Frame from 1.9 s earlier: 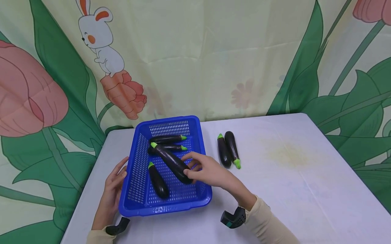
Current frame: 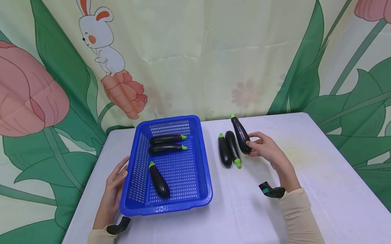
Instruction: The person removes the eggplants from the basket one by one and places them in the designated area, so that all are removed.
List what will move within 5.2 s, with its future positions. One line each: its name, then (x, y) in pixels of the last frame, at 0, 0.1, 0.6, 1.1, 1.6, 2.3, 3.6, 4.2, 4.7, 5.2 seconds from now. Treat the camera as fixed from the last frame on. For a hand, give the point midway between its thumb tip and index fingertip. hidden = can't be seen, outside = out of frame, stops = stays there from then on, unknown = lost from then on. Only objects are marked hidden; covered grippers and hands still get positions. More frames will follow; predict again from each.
dark purple eggplant: (241, 135) (243, 136) (245, 140) (243, 144) stops
right hand: (250, 139) (251, 140) (252, 144) (250, 147) (249, 147) (248, 143) (195, 151) (171, 169) (163, 173) (162, 177)

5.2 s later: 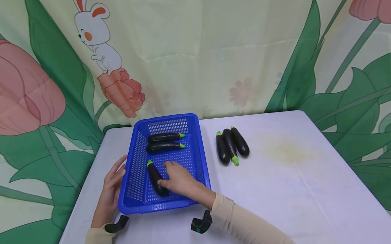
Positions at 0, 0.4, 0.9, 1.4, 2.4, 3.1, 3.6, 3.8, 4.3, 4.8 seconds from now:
dark purple eggplant: (157, 179) (157, 179) (156, 179) (155, 178) (157, 180) (168, 166) (181, 159) (189, 157) (206, 148) (224, 138)
right hand: (161, 175) (158, 176) (158, 180) (158, 180) (160, 183) (174, 170) (188, 162) (195, 160) (213, 152) (232, 143)

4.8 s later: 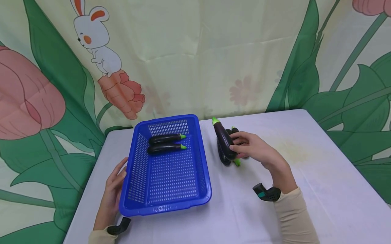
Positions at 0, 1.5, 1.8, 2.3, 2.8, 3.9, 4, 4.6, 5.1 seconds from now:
dark purple eggplant: (224, 139) (251, 136) (250, 138) (249, 140) (249, 140) (252, 140) stops
right hand: (232, 144) (258, 137) (258, 138) (258, 139) (257, 139) (224, 129) (219, 128) (180, 131) (162, 138)

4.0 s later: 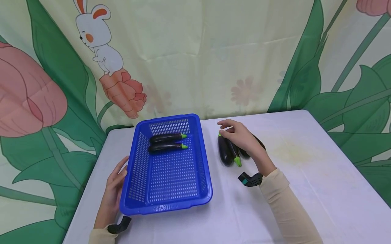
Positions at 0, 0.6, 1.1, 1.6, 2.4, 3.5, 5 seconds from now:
dark purple eggplant: (166, 148) (166, 148) (166, 148) (166, 148) (166, 147) (167, 148) (185, 141)
right hand: (220, 128) (181, 131) (163, 137) (161, 141) (167, 145) (169, 148) (193, 140)

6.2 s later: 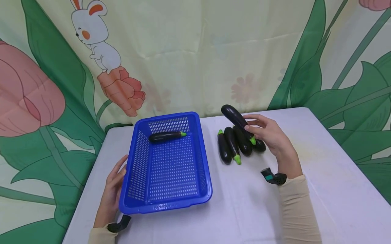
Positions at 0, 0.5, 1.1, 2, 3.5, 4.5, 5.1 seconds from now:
dark purple eggplant: (238, 122) (253, 122) (255, 127) (256, 131) hidden (256, 131) (256, 131)
right hand: (246, 122) (260, 122) (261, 127) (262, 131) (229, 122) (168, 136) (160, 136)

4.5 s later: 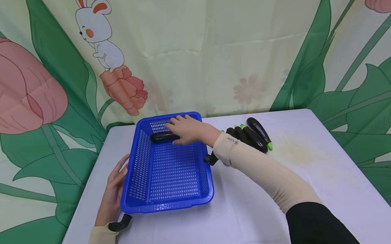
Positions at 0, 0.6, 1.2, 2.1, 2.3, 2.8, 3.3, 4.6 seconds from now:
dark purple eggplant: (166, 137) (165, 137) (167, 140) (166, 151) (163, 151) (166, 150) (185, 141) (257, 122)
right hand: (170, 136) (161, 136) (166, 142) (162, 148) (160, 149) (163, 148) (183, 136) (260, 117)

